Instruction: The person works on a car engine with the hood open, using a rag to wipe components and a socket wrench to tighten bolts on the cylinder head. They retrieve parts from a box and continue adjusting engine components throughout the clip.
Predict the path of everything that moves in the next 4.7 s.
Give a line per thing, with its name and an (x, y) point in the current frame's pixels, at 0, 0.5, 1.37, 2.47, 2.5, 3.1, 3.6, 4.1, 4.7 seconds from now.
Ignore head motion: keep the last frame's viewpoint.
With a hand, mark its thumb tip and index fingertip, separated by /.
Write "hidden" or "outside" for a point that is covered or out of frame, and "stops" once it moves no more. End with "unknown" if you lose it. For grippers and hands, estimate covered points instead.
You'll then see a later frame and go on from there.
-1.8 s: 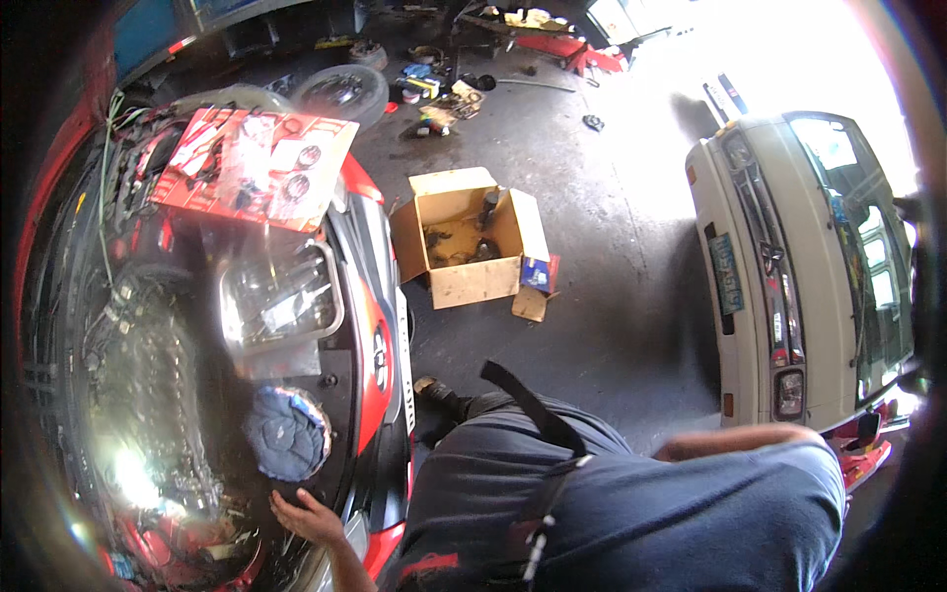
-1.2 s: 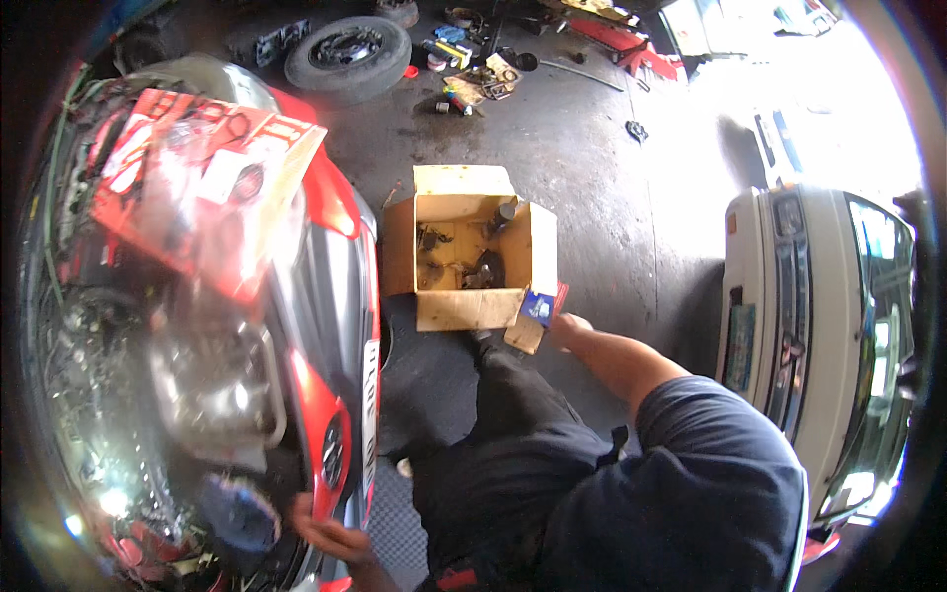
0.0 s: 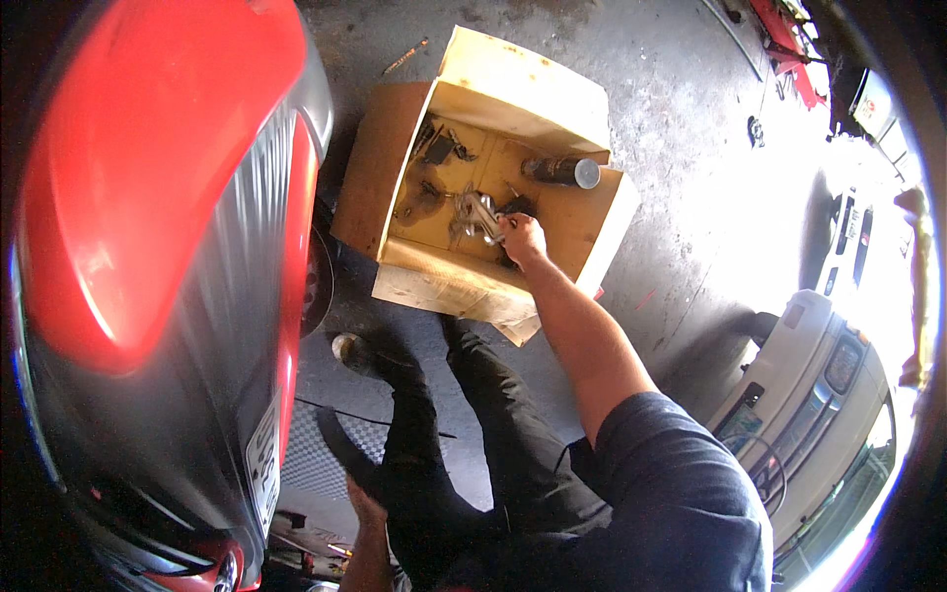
silver water pump: (478, 216) (461, 196) (461, 196) (461, 196) (461, 196) hidden hidden hidden hidden
black engine mount with metal bracket: (516, 207) (514, 218) (532, 231) outside outside hidden hidden hidden hidden
left hand: (370, 463)/(360, 450) (513, 462)/(538, 450) (404, 483)/(409, 480) unknown
right hand: (498, 221)/(506, 222) (477, 240)/(481, 223) (544, 234)/(541, 220) outside outside unknown

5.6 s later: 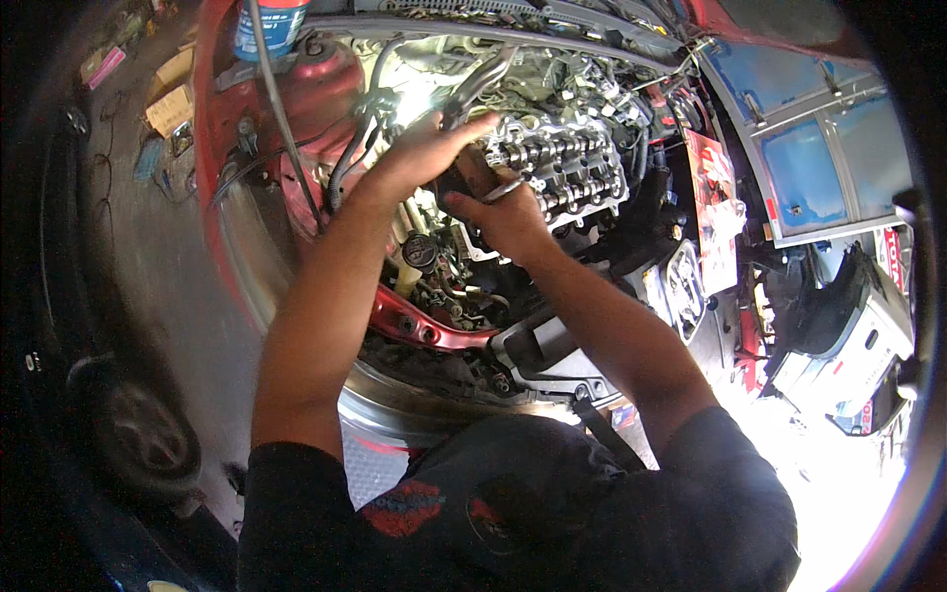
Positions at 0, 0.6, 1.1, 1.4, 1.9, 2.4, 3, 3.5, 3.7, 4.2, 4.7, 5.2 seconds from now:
black engine mount with metal bracket: (469, 163) (419, 202) (428, 192) (435, 209) (442, 204) (438, 186) (437, 196) (440, 200) (439, 204) (440, 205) (429, 191) (433, 193)
left hand: (493, 123)/(466, 128) (432, 173)/(415, 183) (439, 160)/(415, 167) (439, 169)/(423, 177) (433, 186)/(429, 185) (438, 170)/(427, 170) (435, 176)/(433, 177) (434, 194)/(433, 195) (436, 194)/(437, 196) (434, 186)/(432, 188) (438, 154)/(434, 156) (440, 149)/(436, 152)
right hand: (453, 202)/(465, 180) (403, 213)/(427, 200) (467, 297)/(468, 280) (476, 305)/(472, 296) (472, 174)/(477, 148) (436, 137)/(446, 132) (439, 127)/(452, 115) (438, 130)/(448, 120) (440, 132)/(452, 123) (484, 143)/(487, 132) (546, 344)/(558, 330) (551, 342)/(558, 328)

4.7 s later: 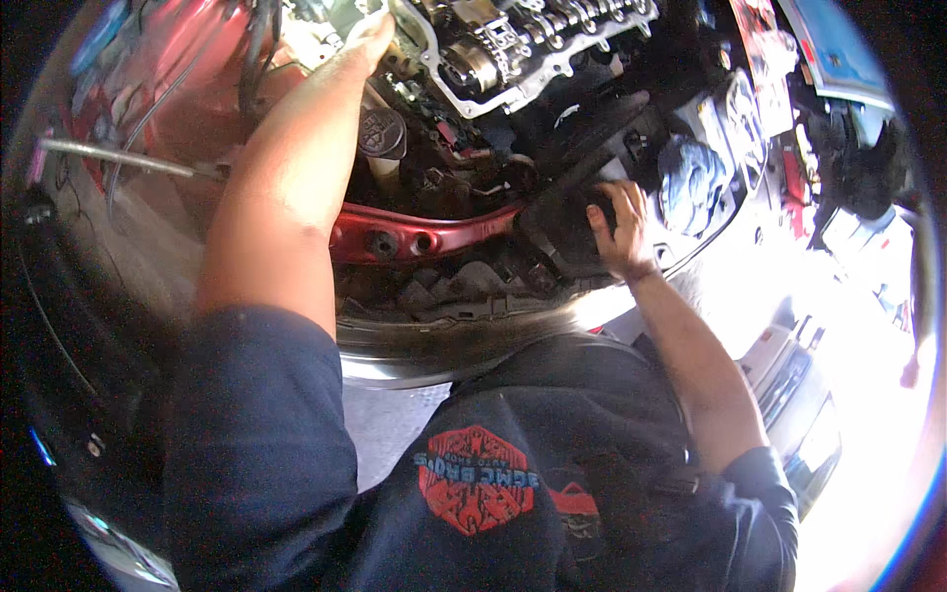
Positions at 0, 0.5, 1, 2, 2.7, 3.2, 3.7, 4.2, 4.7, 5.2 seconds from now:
black engine mount with metal bracket: (394, 53) (398, 55) (402, 53) (401, 56) (414, 57) (414, 57) (407, 61) (402, 59) (390, 58) (386, 58)
left hand: (387, 10)/(386, 14) (387, 2)/(386, 9) outside/(385, 6) (393, 10)/(389, 26) (399, 22)/(397, 31) (399, 23)/(393, 35) (391, 24)/(390, 37) (390, 21)/(384, 36) (384, 12)/(377, 24) (378, 13)/(370, 26)

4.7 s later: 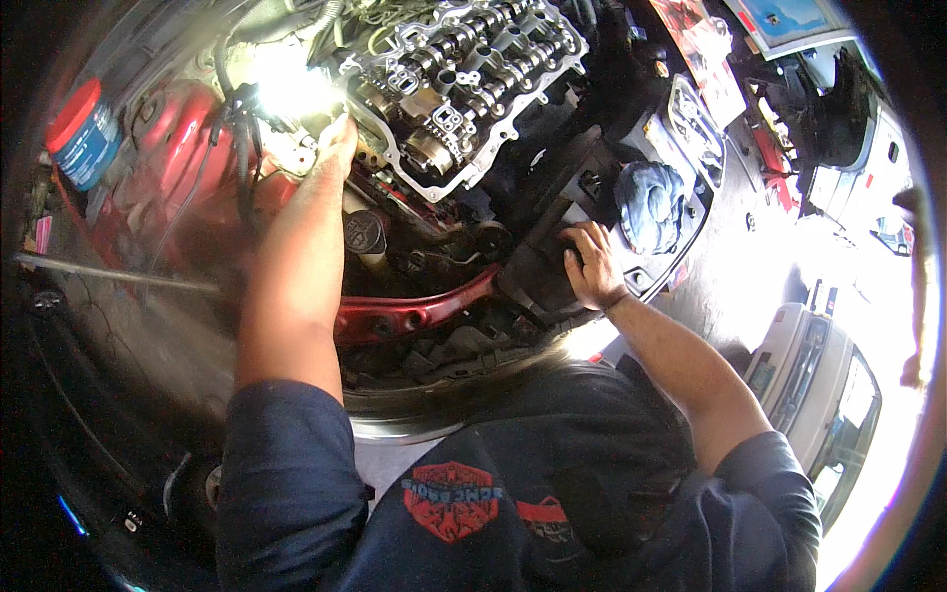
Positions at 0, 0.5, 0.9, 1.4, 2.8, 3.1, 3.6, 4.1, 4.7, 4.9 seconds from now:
left hand: (347, 108)/(343, 118) (342, 110)/(338, 121) (341, 114)/(332, 123) (340, 115)/(333, 125) (350, 111)/(348, 124) (345, 105)/(343, 120) (341, 113)/(342, 121) (342, 117)/(347, 125) (364, 131)/(359, 133) (370, 133)/(357, 137)

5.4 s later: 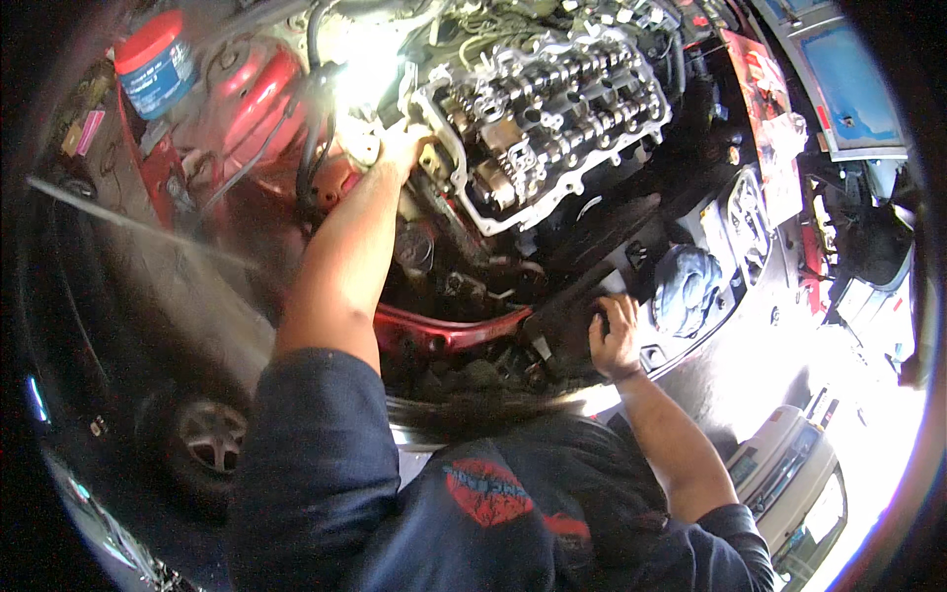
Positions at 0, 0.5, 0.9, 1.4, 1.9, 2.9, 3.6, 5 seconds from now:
black engine mount with metal bracket: (428, 154) (423, 152) (405, 158) (422, 182) (583, 342) (615, 326) (624, 326) (627, 319)
left hand: (433, 132)/(413, 121) (419, 129)/(416, 127) (411, 135)/(410, 133) (417, 143)/(411, 134) (619, 315)/(585, 273) (453, 417)/(450, 408) (444, 429)/(446, 421) (442, 436)/(442, 427)
right hand: (600, 317)/(601, 301) (600, 317)/(602, 300) (600, 316)/(600, 300) (597, 305)/(597, 290) (610, 354)/(610, 311) (677, 315)/(644, 312) (684, 318)/(652, 319) (688, 315)/(655, 313)

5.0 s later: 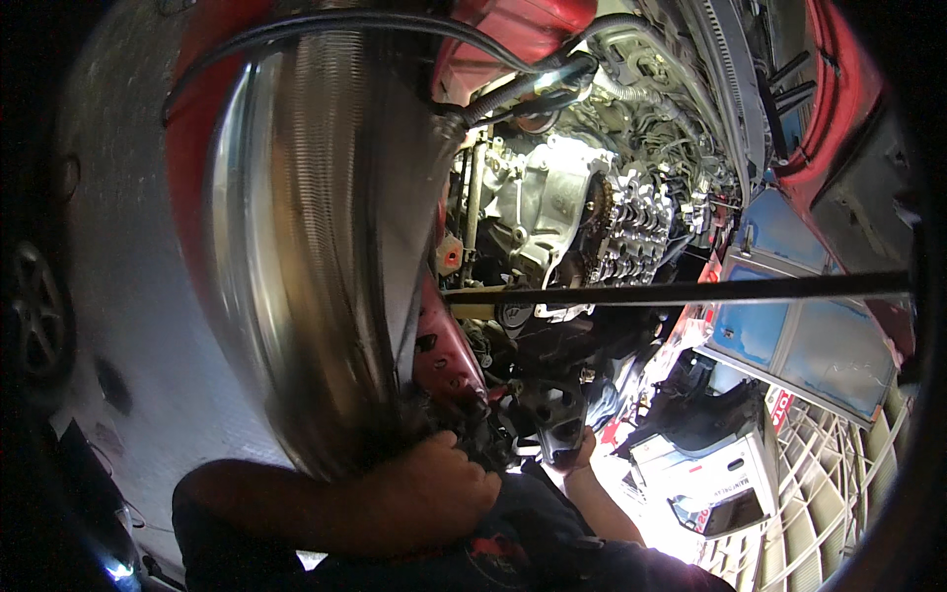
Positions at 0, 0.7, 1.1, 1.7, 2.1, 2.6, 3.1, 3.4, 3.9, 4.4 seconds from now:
black engine mount with metal bracket: (549, 414) (538, 411) (545, 405) (565, 425) stops
silver coolant pipe fitting with flange: hidden hidden hidden (659, 364) (659, 364) (670, 364) (664, 375) (656, 394) (638, 385) (646, 387)
left hand: (471, 508)/(464, 497) (492, 490)/(476, 462) (476, 428)/(464, 413) (510, 431)/(513, 419) (541, 461)/(547, 451) (563, 468)/(566, 459) (639, 370)/(641, 368) (631, 353)/(632, 349) (649, 360)/(644, 358) (647, 361)/(641, 362)
right hand: (582, 426)/(558, 414) (567, 411)/(542, 400) (547, 401)/(537, 391) (553, 410)/(538, 410) (632, 366)/(634, 359) (654, 369)/(661, 363) (649, 385)/(653, 379) (643, 403)/(646, 398) (625, 395)/(628, 386) (634, 403)/(628, 391)

